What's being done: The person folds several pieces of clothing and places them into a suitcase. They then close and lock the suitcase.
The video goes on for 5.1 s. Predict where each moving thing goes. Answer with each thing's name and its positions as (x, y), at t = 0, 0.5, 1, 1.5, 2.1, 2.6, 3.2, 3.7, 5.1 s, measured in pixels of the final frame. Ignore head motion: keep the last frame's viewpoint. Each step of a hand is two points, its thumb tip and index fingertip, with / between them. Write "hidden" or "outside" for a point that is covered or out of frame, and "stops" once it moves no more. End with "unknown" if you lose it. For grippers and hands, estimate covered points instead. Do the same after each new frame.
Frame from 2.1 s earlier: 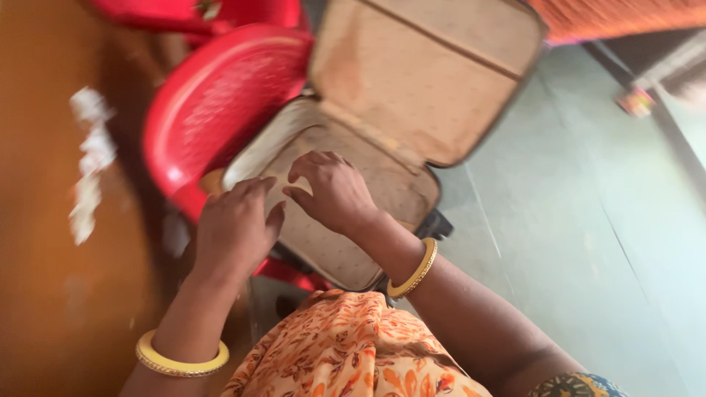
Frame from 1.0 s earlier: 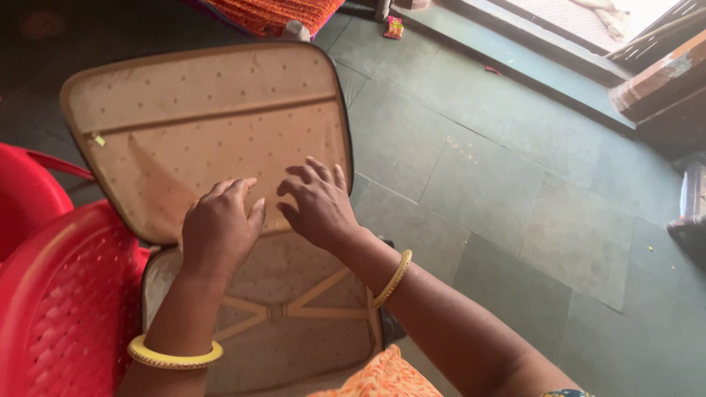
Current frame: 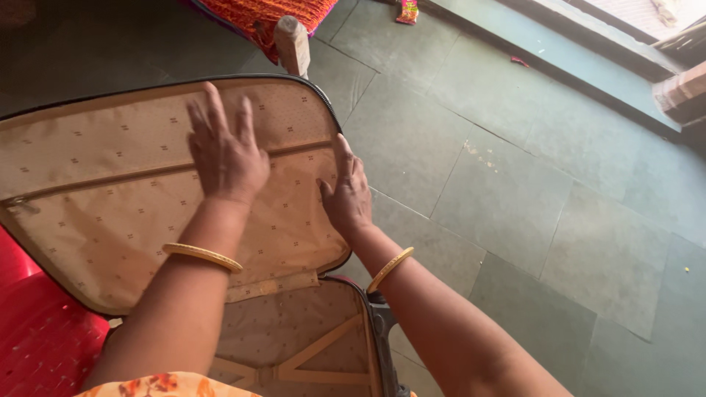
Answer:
maroon suitcase with beige lining: (237, 259) (232, 263) (232, 302) (239, 381) outside outside (201, 349) (215, 290) (208, 307)
left hand: (257, 145)/(240, 88) (207, 127)/(187, 67) (176, 199)/(177, 181) (182, 384)/(184, 362) outside outside (23, 338)/outside (25, 259)/outside (65, 252)/(51, 227)
right hand: (321, 184)/(343, 137) (338, 188)/(348, 161) (346, 224)/(368, 204) (356, 346)/(388, 286) outside/(411, 392) (342, 354)/(356, 298) (153, 275)/(106, 235) (85, 234)/(19, 169) (95, 238)/(17, 190)

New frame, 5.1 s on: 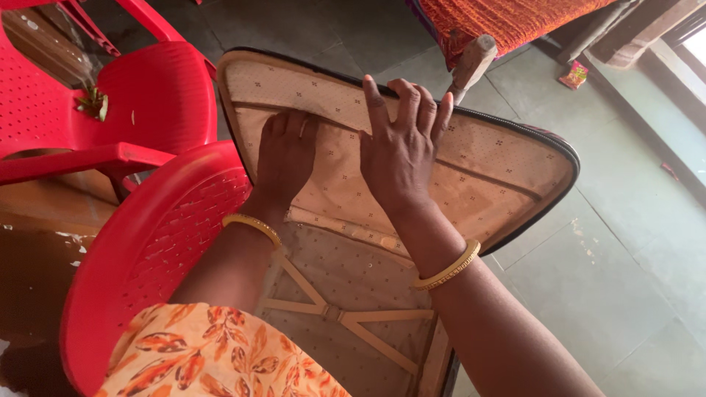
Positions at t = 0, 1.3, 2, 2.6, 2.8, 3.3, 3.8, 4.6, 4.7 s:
maroon suitcase with beige lining: (353, 232) (337, 230) (347, 235) (349, 255) (342, 257) (341, 258) (349, 249) (365, 234) (360, 238)
pale pink handkerchief with blue stripes: hidden hidden hidden hidden hidden hidden (355, 192) (351, 160) (351, 158)
left hand: (307, 136)/(312, 115) (299, 175)/(300, 172) (304, 180)/(301, 180) (340, 229)/(340, 227) (325, 204)/(326, 201) (319, 213)/(319, 198) (332, 189)/(334, 176) (316, 169)/(328, 151) (316, 174)/(328, 153)
right hand: (364, 135)/(369, 79) (363, 195)/(355, 186) (425, 208)/(423, 208) (377, 247)/(373, 233) (369, 263)/(365, 256) (369, 257)/(365, 250) (377, 231)/(373, 227) (392, 178)/(395, 155) (389, 170)/(385, 154)

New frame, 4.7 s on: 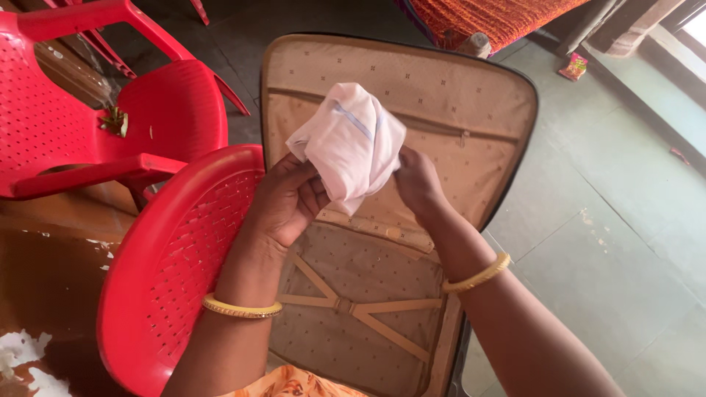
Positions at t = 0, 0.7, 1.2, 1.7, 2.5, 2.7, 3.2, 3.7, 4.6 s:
pale pink handkerchief with blue stripes: (347, 146) (334, 231) (312, 265) (249, 339) (230, 395) (270, 391) (260, 365) (249, 384) outside
left hand: (317, 160)/(327, 142) (334, 205)/(340, 201) (276, 250)/(279, 240) (259, 298)/(274, 277) (80, 294)/(192, 276) (142, 293)/(267, 300) (199, 327)/(180, 258) outside/(223, 310) unknown
right hand: (386, 158)/(381, 145) (351, 212)/(332, 188) (352, 242)/(338, 229) (270, 340)/(291, 252) (276, 356)/(275, 298) (297, 325)/(299, 278) (293, 335)/(314, 257) (292, 375)/(284, 302) outside

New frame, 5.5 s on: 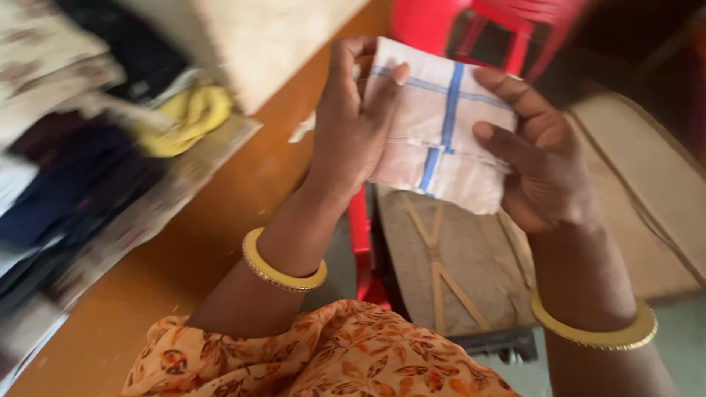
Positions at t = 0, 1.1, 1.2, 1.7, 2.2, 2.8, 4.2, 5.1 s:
pale pink handkerchief with blue stripes: (441, 127) outside outside outside outside outside hidden hidden
left hand: (404, 65)/(379, 44) outside outside outside outside outside (601, 186)/(626, 184) (656, 221)/(656, 224)
right hand: (480, 131)/(480, 84) outside outside outside outside outside (614, 208)/(621, 196) (668, 236)/(675, 227)

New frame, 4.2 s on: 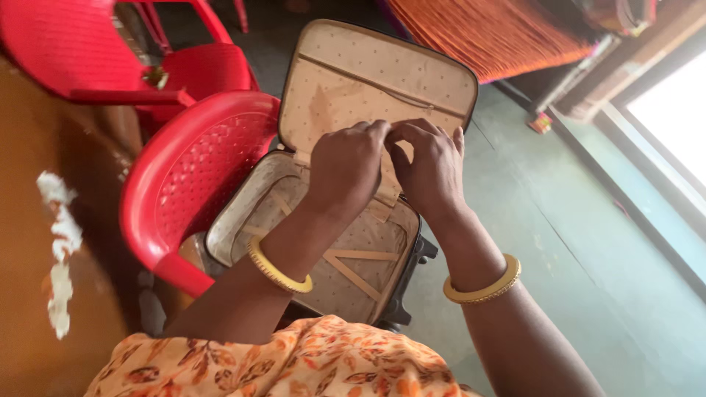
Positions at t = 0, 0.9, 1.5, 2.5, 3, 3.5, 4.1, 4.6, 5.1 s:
maroon suitcase with beige lining: (347, 176) (347, 176) (347, 176) (356, 149) (346, 149) (348, 149) (352, 140) (348, 143) (336, 149)
left hand: (372, 146)/(384, 130) (414, 108)/(416, 109) (428, 116)/(426, 110) (412, 111)/(413, 109) (346, 84)/(349, 83) (284, 64)/(286, 63) (353, 52)/(365, 25) (345, 48)/(353, 27) (299, 66)/(301, 54)
right hand: (393, 149)/(388, 137) (428, 115)/(426, 105) (434, 125)/(436, 116) (419, 120)/(421, 111) (389, 118)/(394, 104) (352, 104)/(355, 91) (376, 80)/(393, 49) (376, 71)/(390, 28) (365, 83)/(361, 56)

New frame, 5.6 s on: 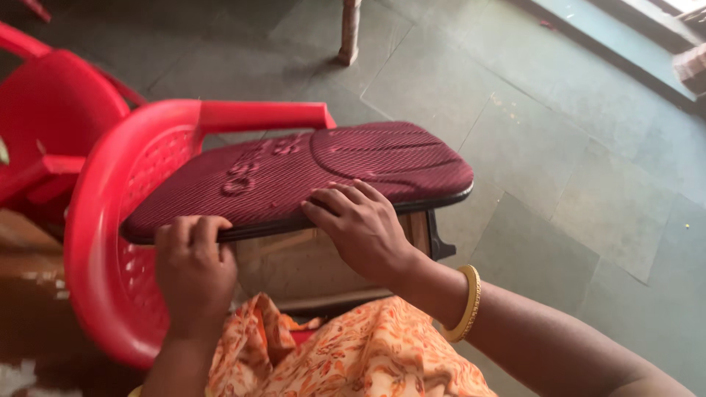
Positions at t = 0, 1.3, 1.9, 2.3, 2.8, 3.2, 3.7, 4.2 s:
maroon suitcase with beige lining: (303, 204) (317, 220) (325, 222) (333, 231) (343, 234) (340, 233) (343, 236) (344, 239)
left hand: (219, 243)/(223, 227) (277, 302)/(281, 306) (239, 218)/(233, 220) (219, 177)/(209, 172) (229, 161)/(241, 160) (226, 159)/(238, 163) (219, 170)/(230, 164) (211, 170)/(215, 176)
right hand: (329, 225)/(307, 203) (370, 284)/(356, 271) (310, 224)/(297, 214) (252, 200)/(240, 173) (230, 182)/(230, 153) (225, 179)/(230, 151) (227, 180)/(233, 153) (239, 175)/(243, 160)

